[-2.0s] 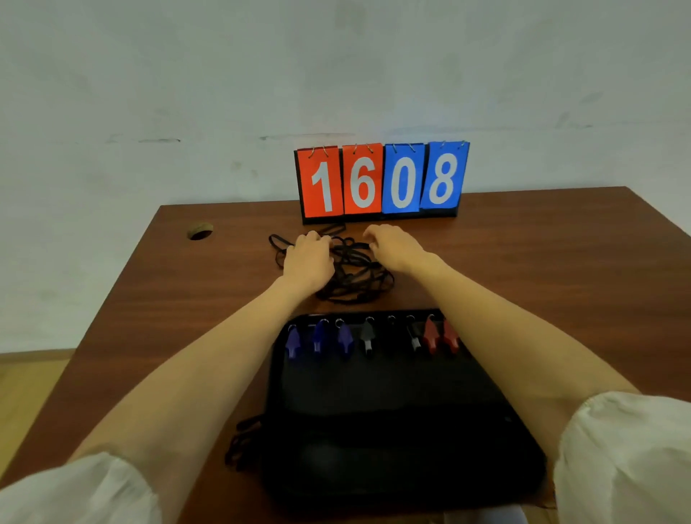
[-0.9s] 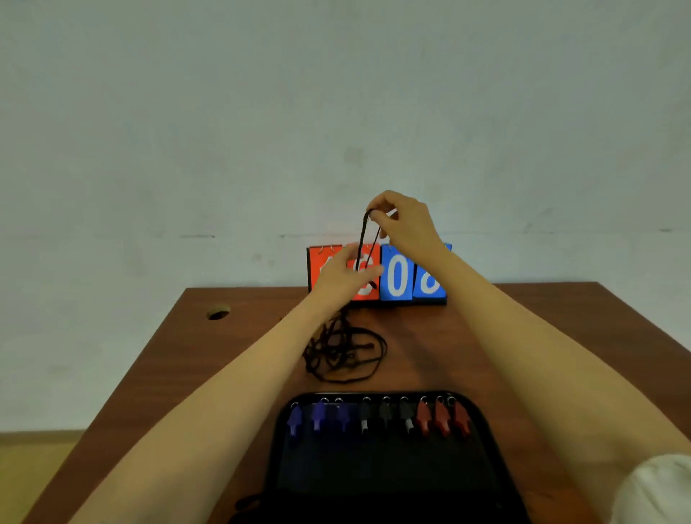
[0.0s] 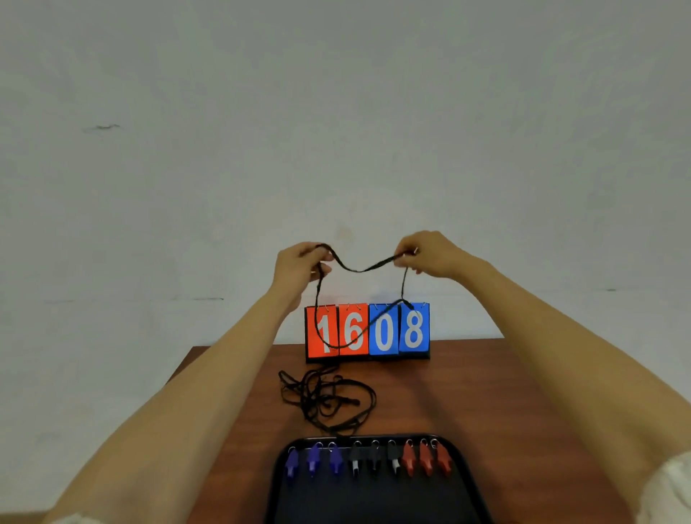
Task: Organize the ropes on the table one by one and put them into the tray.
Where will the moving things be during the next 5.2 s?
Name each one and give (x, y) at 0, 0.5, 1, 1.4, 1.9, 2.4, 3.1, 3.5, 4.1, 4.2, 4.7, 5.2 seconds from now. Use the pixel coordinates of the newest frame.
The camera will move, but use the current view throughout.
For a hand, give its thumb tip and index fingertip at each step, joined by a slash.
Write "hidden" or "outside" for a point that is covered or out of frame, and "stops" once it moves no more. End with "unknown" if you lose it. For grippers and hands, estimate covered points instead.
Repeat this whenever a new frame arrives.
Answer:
black lanyard rope: (360, 271) (384, 323) (383, 328) (367, 320) (364, 289) (346, 336) (369, 494) outside outside outside outside outside
left hand: (325, 251)/(330, 249) (326, 312)/(311, 292) (364, 258)/(367, 259) (377, 287)/(383, 292) (363, 281)/(374, 291) (304, 335)/(306, 352) (288, 495)/(296, 496) outside outside/(312, 516) outside/(315, 513) outside/(320, 516) (333, 431)/(333, 423)
right hand: (396, 261)/(396, 260) (407, 288)/(404, 293) (397, 278)/(396, 278) (388, 275)/(397, 271) (410, 263)/(407, 268) (432, 319)/(441, 329) (478, 489)/(489, 503) outside outside/(464, 517) outside/(460, 520) outside/(457, 516) (366, 430)/(362, 416)

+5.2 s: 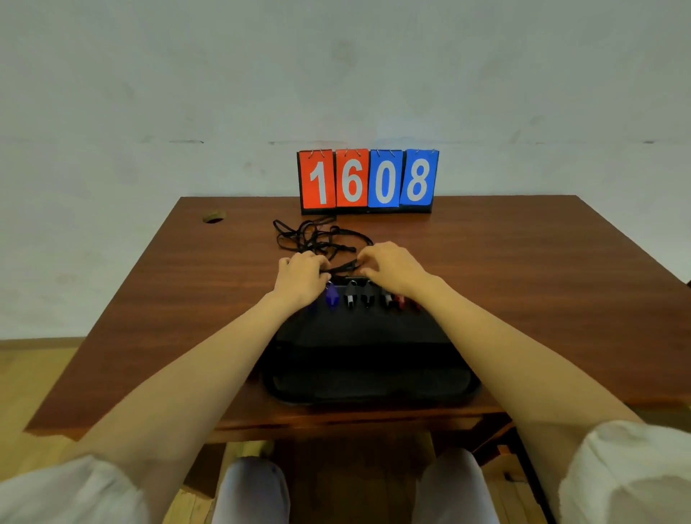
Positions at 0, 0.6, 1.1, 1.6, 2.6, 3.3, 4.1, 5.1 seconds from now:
black lanyard rope: hidden (327, 234) (327, 241) (340, 199) (341, 78) (349, 124) (326, 163) (333, 186)
left hand: (328, 268)/(328, 263) (321, 238)/(316, 231) (312, 250)/(316, 246) (348, 176)/(331, 155) (278, 31)/(285, 30) (341, 138)/(344, 149) (299, 147)/(301, 157) (319, 177)/(317, 161)
right hand: (361, 268)/(357, 257) (339, 230)/(336, 223) (346, 238)/(339, 240) (338, 153)/(333, 153) (414, 121)/(410, 128) (373, 79)/(368, 68) (357, 156)/(352, 170) (360, 185)/(363, 180)

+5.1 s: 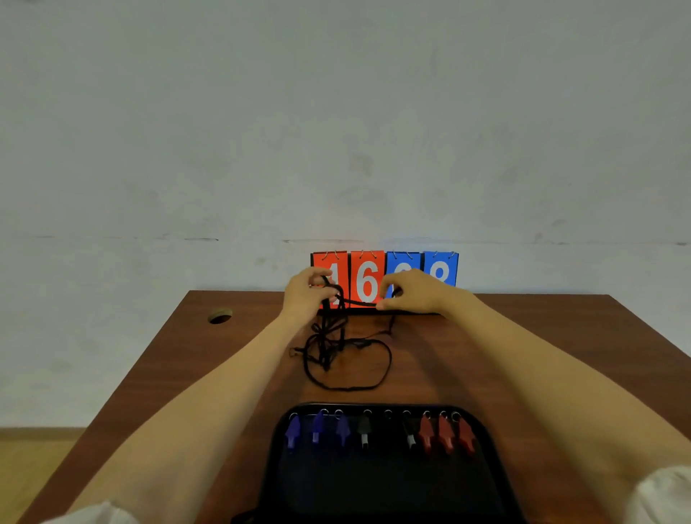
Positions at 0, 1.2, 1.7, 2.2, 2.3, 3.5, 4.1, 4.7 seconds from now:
black lanyard rope: (348, 305) (352, 330) (375, 287) (376, 256) (376, 254) (399, 316) (404, 334) (400, 295)
left hand: (333, 293)/(332, 275) (297, 293)/(299, 289) (376, 275)/(372, 285) (338, 278)/(339, 274) (326, 274)/(329, 276) (348, 323)/(333, 319) (366, 328)/(363, 329) (412, 304)/(388, 262)
right hand: (377, 305)/(380, 296) (418, 279)/(422, 292) (390, 237)/(390, 254) (412, 244)/(403, 257) (415, 243)/(405, 257) (419, 268)/(408, 277) (438, 288)/(428, 292) (409, 243)/(403, 254)

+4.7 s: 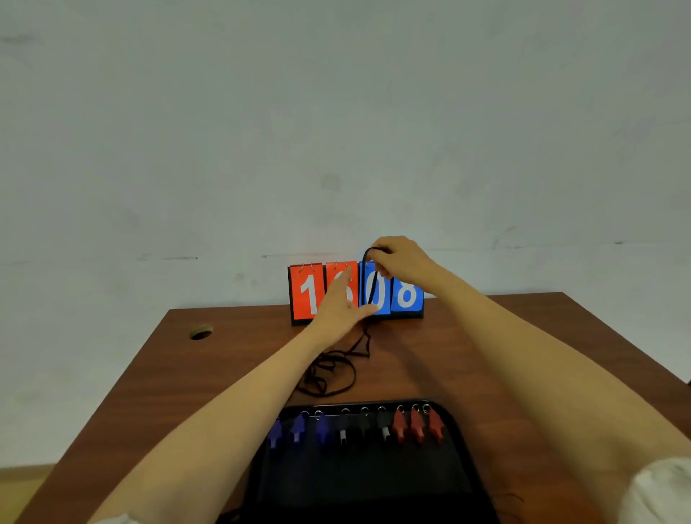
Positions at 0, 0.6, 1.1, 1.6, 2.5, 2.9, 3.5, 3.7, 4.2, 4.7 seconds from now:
black lanyard rope: (367, 297) (342, 282) (329, 305) (356, 288) (349, 394) (357, 463) (366, 510) (368, 511) (357, 518) (357, 518)
left hand: (378, 305)/(356, 269) (346, 224)/(343, 230) (318, 276)/(306, 282) (374, 228)/(388, 242) (265, 410)/(258, 425) (258, 472)/(255, 478) (266, 505)/(259, 517) (271, 513)/outside (319, 487)/(314, 480) (290, 367)/(290, 369)
right hand: (372, 251)/(368, 260) (358, 277)/(340, 266) (353, 229)/(343, 231) (388, 183)/(373, 191) (432, 386)/(446, 395) (467, 450)/(478, 466) (482, 502)/(499, 513) (484, 506)/(498, 511) (409, 480)/(417, 471) (344, 344)/(340, 344)

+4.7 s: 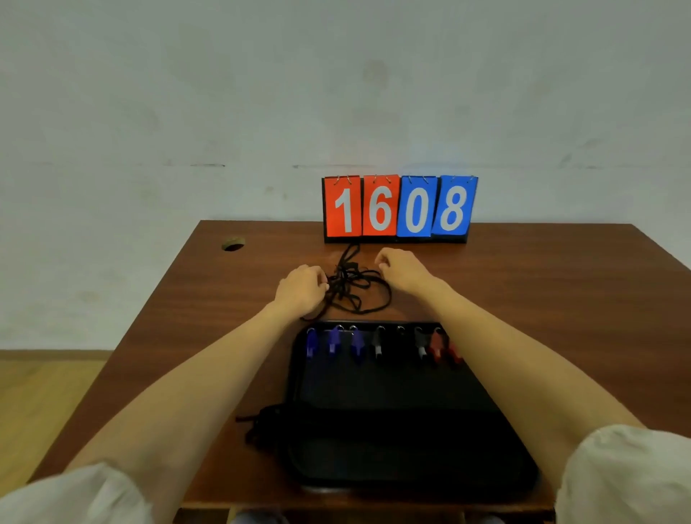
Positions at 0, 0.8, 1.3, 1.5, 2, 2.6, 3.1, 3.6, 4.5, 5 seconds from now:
black lanyard rope: (351, 279) (345, 273) (372, 210) (381, 178) (360, 205) (372, 174) (393, 193) (391, 196) (413, 175) (384, 224)
left hand: (326, 282)/(325, 284) (333, 281)/(329, 284) (349, 200)/(348, 194) (393, 171)/(388, 173) (378, 157)/(381, 155) (351, 194)/(348, 200) (403, 151)/(406, 154) (336, 150)/(336, 156) (428, 199)/(434, 200) (395, 191)/(389, 155)
right hand: (383, 262)/(378, 262) (350, 264)/(348, 264) (388, 144)/(385, 146) (408, 97)/(399, 101) (380, 183)/(376, 171) (422, 144)/(409, 145) (384, 199)/(381, 173) (444, 189)/(437, 189) (425, 102)/(414, 117) (389, 278)/(391, 246)

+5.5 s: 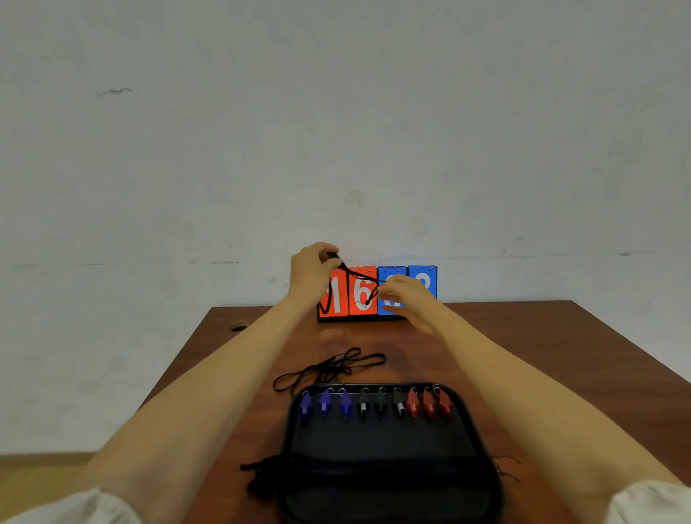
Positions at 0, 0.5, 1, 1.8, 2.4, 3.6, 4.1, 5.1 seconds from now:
black lanyard rope: (348, 273) (357, 285) (368, 277) (346, 287) (373, 294) (387, 466) (390, 469) (379, 467)
left hand: (335, 257)/(334, 250) (338, 286)/(328, 296) (359, 271)/(350, 284) (386, 228)/(383, 239) (310, 301)/(314, 314) (302, 450)/(300, 450) (313, 457)/(309, 450) (343, 378)/(342, 369)
right hand: (378, 290)/(379, 291) (414, 274)/(407, 275) (409, 222)/(412, 225) (393, 239)/(394, 239) (452, 279)/(448, 285) (494, 461)/(494, 463) (490, 466)/(492, 462) (379, 383)/(374, 370)

